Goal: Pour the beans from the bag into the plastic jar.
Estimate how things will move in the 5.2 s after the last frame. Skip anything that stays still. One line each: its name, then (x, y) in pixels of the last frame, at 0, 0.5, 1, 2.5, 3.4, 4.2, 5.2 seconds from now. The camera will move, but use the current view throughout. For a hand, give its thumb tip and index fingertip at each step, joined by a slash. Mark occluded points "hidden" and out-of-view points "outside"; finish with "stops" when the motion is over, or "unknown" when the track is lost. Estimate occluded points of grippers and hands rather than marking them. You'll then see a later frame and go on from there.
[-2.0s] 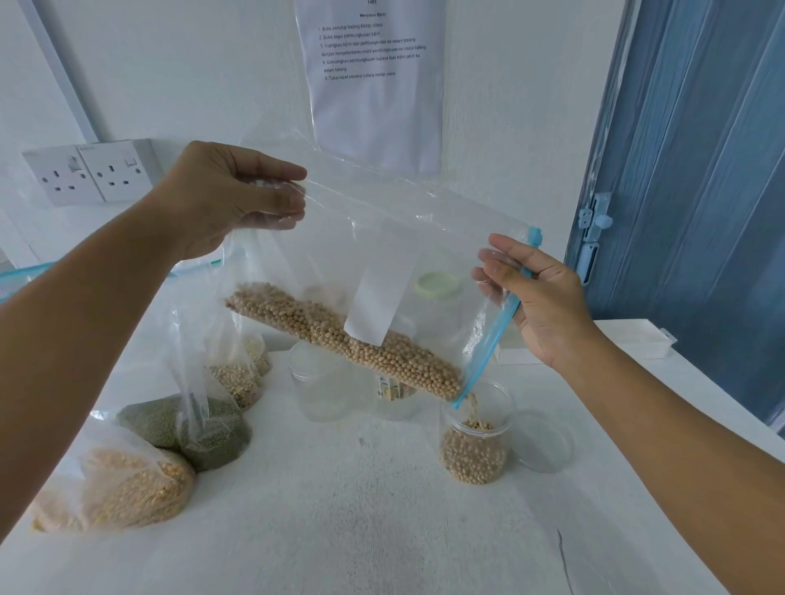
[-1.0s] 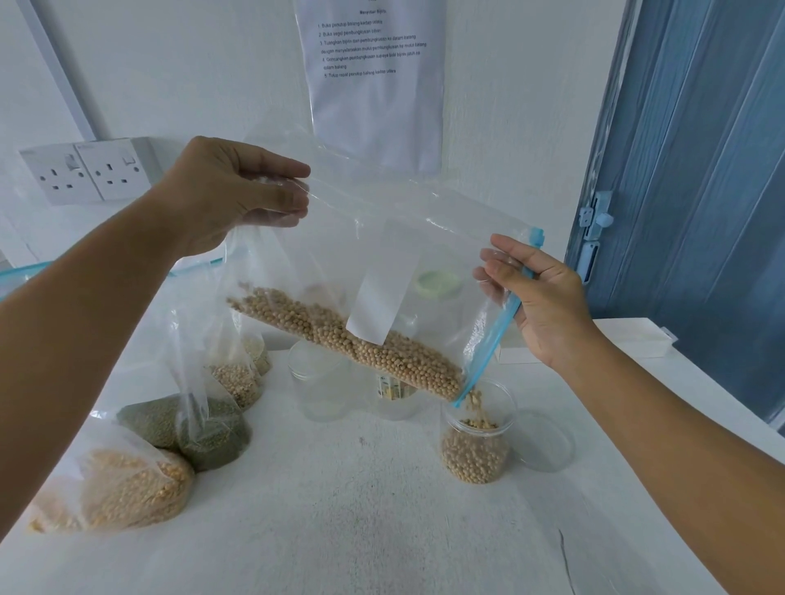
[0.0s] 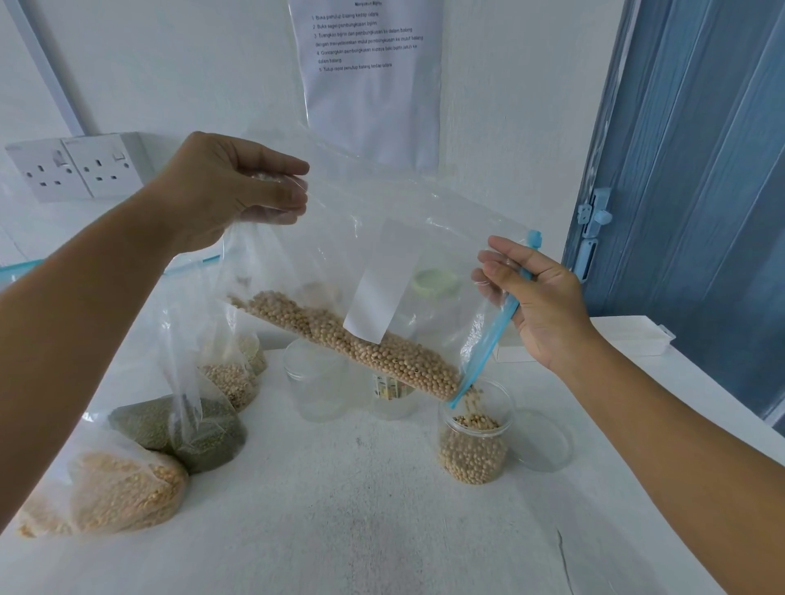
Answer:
clear zip bag with blue slider: (374, 274) (370, 271) (371, 270) (376, 268) (381, 265) (384, 264) (390, 260)
left hand: (299, 198)/(303, 173) (292, 196)/(297, 169) (295, 192)/(299, 168) (306, 190)/(309, 163) (316, 182)/(319, 157) (319, 179)/(323, 154) (333, 175)/(335, 150)
right hand: (488, 269)/(489, 245) (484, 265)/(486, 241) (488, 264)/(490, 242) (495, 268)/(497, 245) (499, 270)/(503, 247) stops

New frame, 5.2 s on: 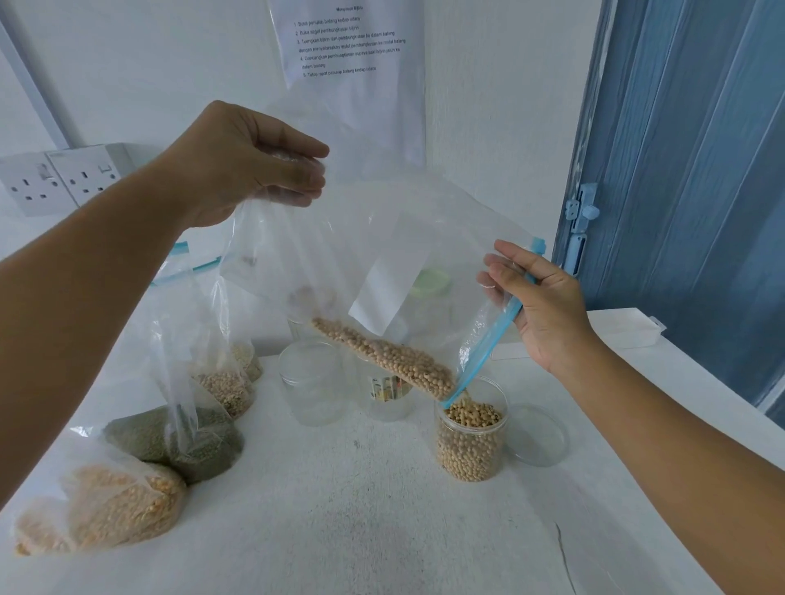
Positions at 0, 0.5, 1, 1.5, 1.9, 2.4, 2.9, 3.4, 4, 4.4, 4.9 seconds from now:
clear zip bag with blue slider: (379, 263) (383, 262) (383, 262) (395, 288) (396, 290) (391, 293) (394, 295) (393, 290) (401, 295) (409, 294) (422, 301)
left hand: (319, 180)/(320, 155) (330, 176)/(330, 153) (328, 174)/(329, 151) (294, 248)/(339, 192) (300, 263)/(323, 217) (269, 287)/(271, 275) (274, 311)/(259, 293) (262, 295)/(244, 281) (383, 388)/(393, 379) (377, 370)/(379, 358) (385, 358)/(400, 345)
right hand: (494, 268)/(495, 249) (499, 270)/(500, 251) (500, 269)/(502, 250) (504, 281)/(507, 261) (502, 287)/(503, 267) (500, 288)/(503, 265) (503, 288)/(506, 265) (504, 289)/(508, 268) (509, 293)/(512, 272) (517, 299)/(521, 277) (522, 308)/(515, 293)

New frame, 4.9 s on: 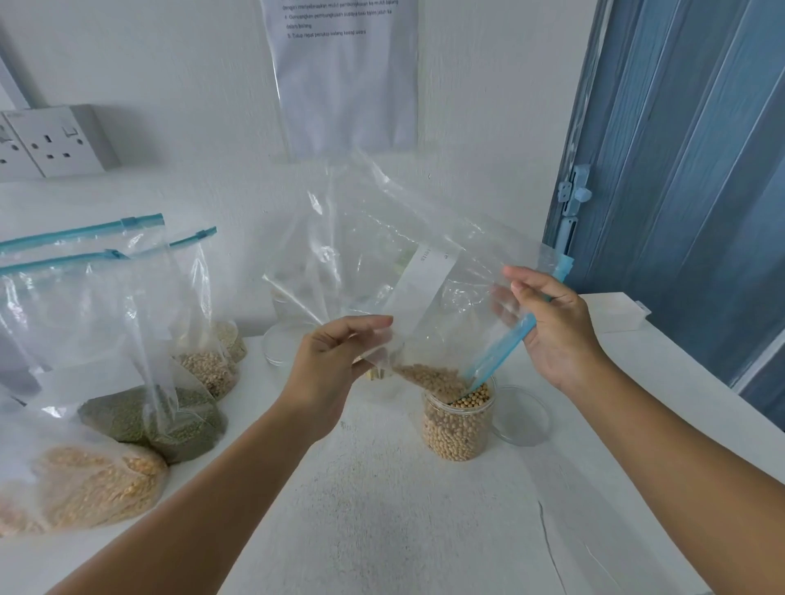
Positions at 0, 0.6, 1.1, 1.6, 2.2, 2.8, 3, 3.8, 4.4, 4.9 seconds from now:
clear zip bag with blue slider: (411, 280) (431, 286) (441, 295) (453, 312) (456, 312) (458, 308) (457, 307) (455, 304) (457, 300) (467, 299)
left hand: (372, 338)/(388, 325) (378, 328)/(408, 314) (407, 334)/(428, 320) (414, 333)/(439, 324) (432, 363)/(457, 352) (439, 352)/(450, 341) (441, 352)/(450, 340) (445, 355)/(450, 349) (446, 349)/(449, 338) (438, 325)/(446, 313)
right hand: (512, 288)/(506, 274) (515, 303)/(518, 287) (518, 319)/(511, 303) (491, 349)/(492, 316) (497, 340)/(497, 310) (478, 347)/(493, 300) (477, 341)/(493, 300) (474, 339)/(499, 299) (474, 334)/(500, 296) (519, 294)/(510, 277)

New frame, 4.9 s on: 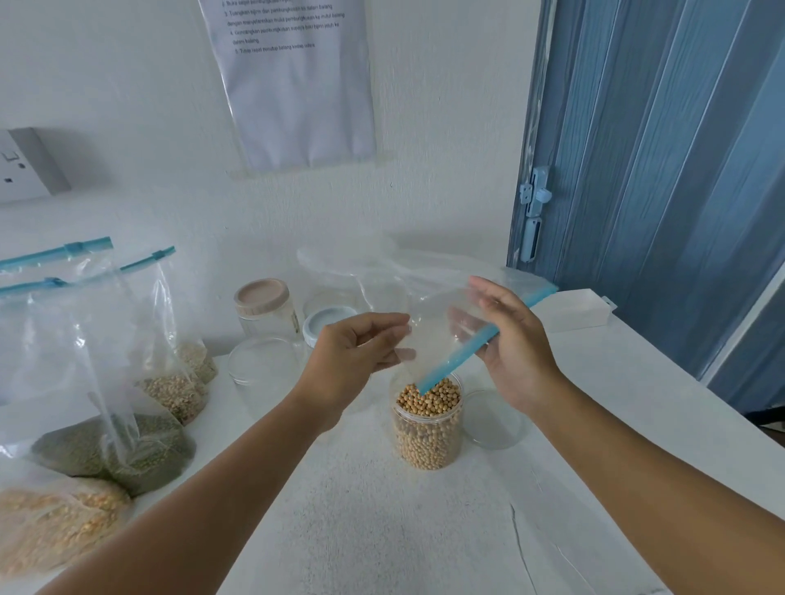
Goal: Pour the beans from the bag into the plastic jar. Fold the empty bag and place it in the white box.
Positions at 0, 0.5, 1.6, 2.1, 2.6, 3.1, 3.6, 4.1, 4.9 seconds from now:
clear zip bag with blue slider: (427, 307) (457, 249) (420, 222) (495, 230) (638, 350) (599, 432) (608, 440) (589, 436) (606, 442)
left hand: (398, 335)/(406, 322) (342, 274)/(357, 275) (376, 183)/(390, 169) (438, 191)/(451, 175) (586, 291)/(586, 274) (551, 401)/(546, 385) (529, 341)/(520, 335) (497, 325)/(507, 319) (580, 348)/(541, 311)
right hand: (479, 299)/(470, 282) (495, 211)/(474, 180) (503, 196)/(491, 172) (577, 237)/(567, 215) (683, 257)/(669, 243) (620, 361)/(601, 348) (590, 375)/(579, 353) (583, 368)/(575, 349) (602, 346)/(592, 343)

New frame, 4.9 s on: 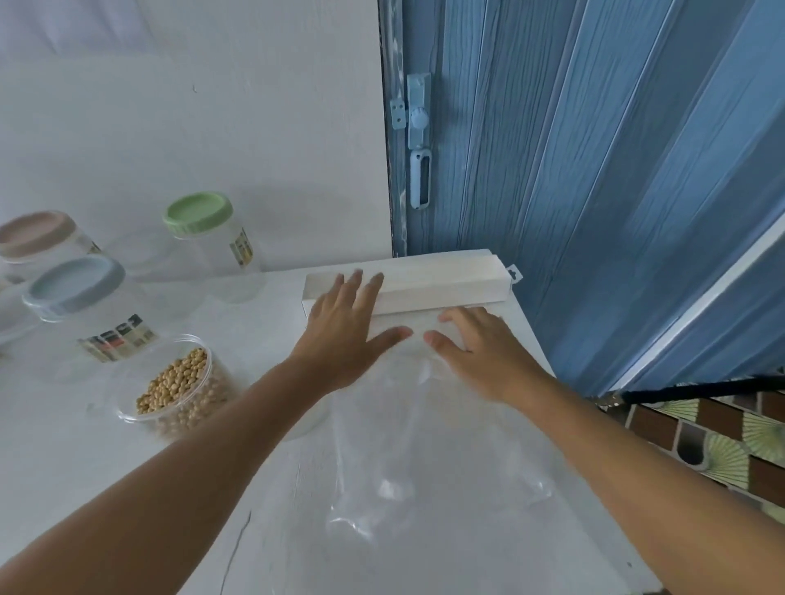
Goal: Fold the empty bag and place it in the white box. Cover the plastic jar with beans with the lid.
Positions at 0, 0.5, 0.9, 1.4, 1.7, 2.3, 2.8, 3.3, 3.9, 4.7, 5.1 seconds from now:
clear zip bag with blue slider: (429, 436) (432, 462) (432, 467) (440, 464) (412, 452) stops
clear plastic jar with beans: (179, 390) (179, 390) (179, 390) (179, 390) (179, 390) (183, 402) (177, 400) (172, 401) (186, 403) (182, 403) (172, 404)
clear round lid: (304, 415) (304, 415) (304, 415) (304, 415) (304, 415) (274, 399) (221, 371) (134, 368) (125, 375) (139, 376) (148, 373)
left hand: (404, 330)/(380, 277) (448, 513)/(418, 407) (449, 516)/(418, 405) (389, 398)/(372, 365) (270, 353)/(218, 294) (178, 417)/(151, 341) (165, 433)/(165, 341) (163, 432)/(166, 338) (181, 430)/(170, 347) (181, 428)/(173, 351) (173, 435)/(170, 353)
right hand: (430, 330)/(440, 320) (430, 449)/(441, 379) (432, 449)/(441, 380) (429, 381)/(436, 335) (313, 349)/(330, 287) (251, 446)/(278, 351) (219, 421)/(193, 281) (138, 431)/(93, 258) (94, 440)/(114, 342) (112, 368)/(214, 354) (90, 420)/(195, 341)

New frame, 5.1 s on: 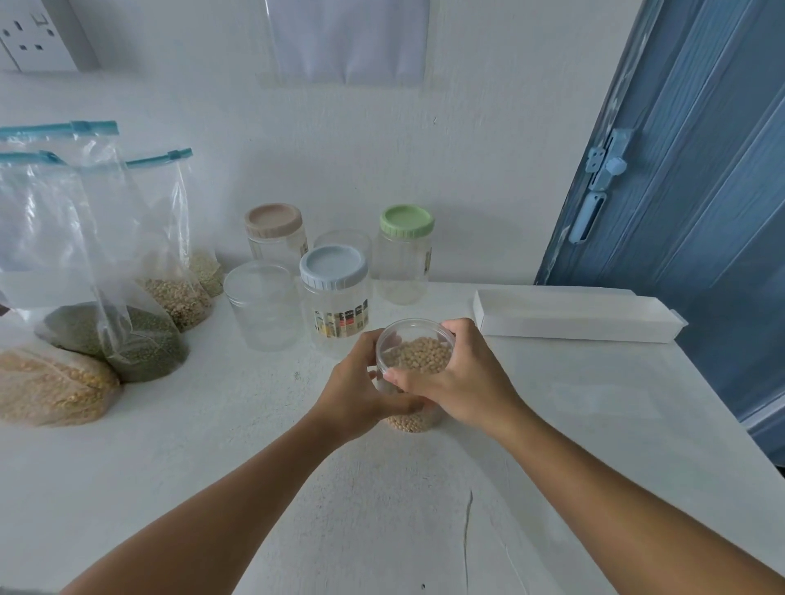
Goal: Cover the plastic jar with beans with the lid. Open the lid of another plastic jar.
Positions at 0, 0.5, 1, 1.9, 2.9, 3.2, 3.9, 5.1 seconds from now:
clear plastic jar with beans: (415, 382) (415, 379) (420, 322) (438, 296) stops
clear round lid: (416, 350) (416, 350) (423, 295) (438, 277) (438, 277) (438, 277) hidden hidden
plastic jar with colourful label: (337, 308) (337, 308) (337, 308) (346, 327) (340, 348) stops
light blue lid: (334, 265) (334, 265) (334, 265) (342, 280) (342, 300) (346, 300) (340, 300) (338, 300)
left hand: (428, 407)/(400, 337) (429, 408)/(401, 337) (348, 356)/(313, 322) (353, 326)/(323, 282) (347, 347)/(335, 289) (345, 346)/(337, 289) (347, 350)/(339, 291) (345, 354)/(337, 291)
right hand: (386, 380)/(432, 330) (389, 387)/(430, 328) (397, 312)/(446, 276) (322, 301)/(346, 271) (300, 318)/(352, 287) (314, 324)/(347, 271) (310, 316)/(336, 272) (312, 330)/(331, 254)

